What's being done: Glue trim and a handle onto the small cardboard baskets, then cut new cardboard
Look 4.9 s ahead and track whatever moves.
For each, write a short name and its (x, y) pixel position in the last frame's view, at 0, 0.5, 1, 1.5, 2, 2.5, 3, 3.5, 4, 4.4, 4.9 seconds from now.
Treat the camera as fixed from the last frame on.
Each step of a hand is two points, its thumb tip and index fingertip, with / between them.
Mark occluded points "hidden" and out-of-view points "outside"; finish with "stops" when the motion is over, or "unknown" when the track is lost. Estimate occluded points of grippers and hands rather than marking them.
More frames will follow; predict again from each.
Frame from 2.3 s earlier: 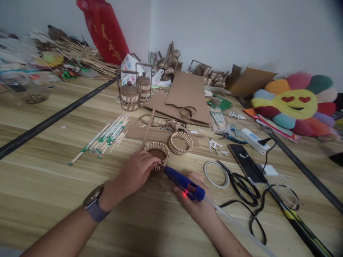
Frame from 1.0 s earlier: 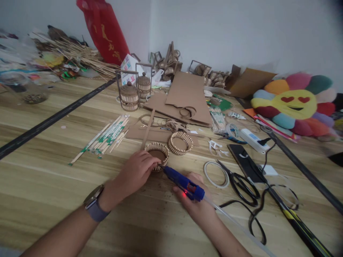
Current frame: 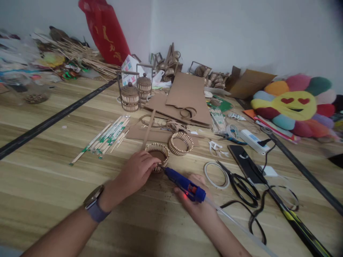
blue hot glue gun: (185, 185) (186, 185) (187, 185) (186, 184) (183, 186) (219, 153) (208, 145) (208, 148) stops
long cardboard strip: (149, 129) (149, 129) (149, 129) (149, 129) (149, 129) (149, 129) (145, 139) (131, 130) (175, 110) (193, 106) (191, 106)
left hand: (156, 162)/(160, 164) (156, 162)/(160, 165) (156, 162)/(159, 165) (155, 162)/(160, 165) (155, 162)/(159, 164) (151, 158)/(154, 159) (146, 142)/(140, 145) (136, 135)/(134, 140) (175, 161)/(167, 160) (162, 170)/(164, 157) (155, 173)/(161, 167)
right hand: (176, 184)/(186, 195) (177, 184)/(186, 195) (177, 183)/(186, 195) (177, 184)/(185, 194) (176, 185)/(184, 192) (212, 150)/(209, 152) (204, 144)/(207, 142) (208, 158)/(209, 155) (165, 176)/(161, 178) (169, 167)/(172, 173) (163, 167)/(160, 169)

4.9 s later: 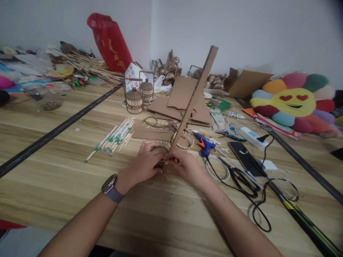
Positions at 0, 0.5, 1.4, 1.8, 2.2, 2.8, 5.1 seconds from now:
long cardboard strip: (190, 106) (190, 105) (183, 103) (179, 103) (176, 104) (172, 109) (173, 108)
left hand: (160, 169)/(165, 162) (163, 170)/(165, 162) (164, 166)/(164, 164) (163, 166)/(163, 164) (163, 166)/(164, 165) (163, 172)/(163, 170) (162, 169)/(164, 168)
right hand: (167, 162)/(165, 163) (167, 160)/(165, 163) (166, 162)/(165, 163) (166, 162)/(167, 165) (166, 162)/(165, 163) (164, 170)/(164, 166) (161, 166)/(165, 168)

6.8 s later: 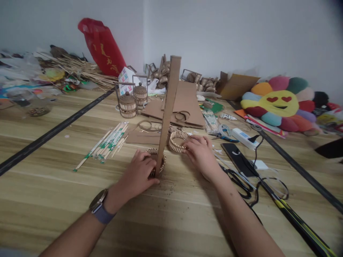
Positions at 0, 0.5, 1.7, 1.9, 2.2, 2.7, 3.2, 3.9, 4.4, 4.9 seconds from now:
small round cardboard basket: (155, 161) (151, 166) (151, 169) (152, 169) (153, 169) (153, 169) hidden hidden hidden hidden
small round cardboard basket: (178, 141) (151, 151) (150, 153) (150, 153) (152, 155) (156, 146) stops
long cardboard strip: (168, 116) (171, 117) (172, 116) (172, 117) (166, 124) (162, 131) (165, 135) (167, 134) stops
left hand: (158, 181)/(156, 171) (140, 148)/(142, 146) (149, 154)/(149, 150) (148, 153)/(149, 149) (148, 148)/(154, 139) (166, 154)/(180, 146) (170, 157)/(182, 155) (163, 150)/(169, 149) (163, 148)/(166, 148) (163, 147)/(166, 148)
right hand: (184, 149)/(182, 149) (166, 158)/(160, 159) (163, 163)/(158, 163) (163, 164)/(157, 163) (169, 162)/(158, 156) (181, 150)/(169, 149) (180, 146)/(161, 146) (162, 150)/(155, 149) (163, 148)/(158, 149) (162, 146)/(160, 150)

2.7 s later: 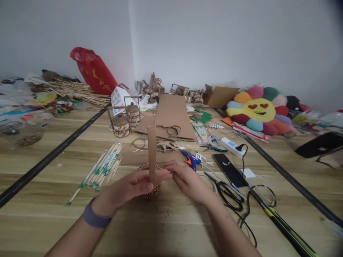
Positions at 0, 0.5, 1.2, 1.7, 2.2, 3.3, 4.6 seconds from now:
left hand: (155, 187)/(169, 172) (160, 186)/(173, 180) (154, 180)/(160, 177) (154, 177)/(158, 175) (154, 177)/(157, 175) (155, 174)/(160, 175) (156, 178)/(160, 177)
right hand: (172, 172)/(161, 173) (167, 178)/(152, 175) (152, 181)/(147, 179) (154, 178)/(150, 178) (152, 176)/(151, 180) (153, 171)/(152, 181) (151, 170)/(152, 170)

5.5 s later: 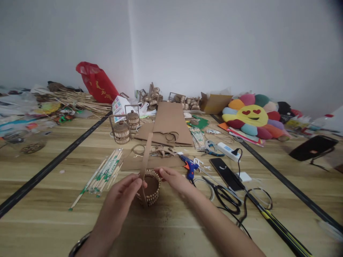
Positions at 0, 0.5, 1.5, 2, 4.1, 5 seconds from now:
small round cardboard basket: (148, 198) (139, 221) (140, 223) (140, 221) (143, 225) (143, 225)
small round cardboard basket: (148, 186) (139, 206) (140, 208) (140, 207) (143, 217) (143, 217)
long cardboard strip: (145, 166) (149, 183) (165, 182) (164, 180) hidden (162, 173)
left hand: (142, 177)/(144, 187) (134, 180)/(124, 198) (163, 179)/(151, 190) (166, 177)/(154, 191) (161, 189)/(158, 195) (162, 188)/(158, 192)
right hand: (157, 167)/(154, 173) (170, 177)/(166, 187) (162, 186)/(169, 196) (165, 180)/(165, 192) (158, 158)/(158, 153) (176, 178)/(167, 181)

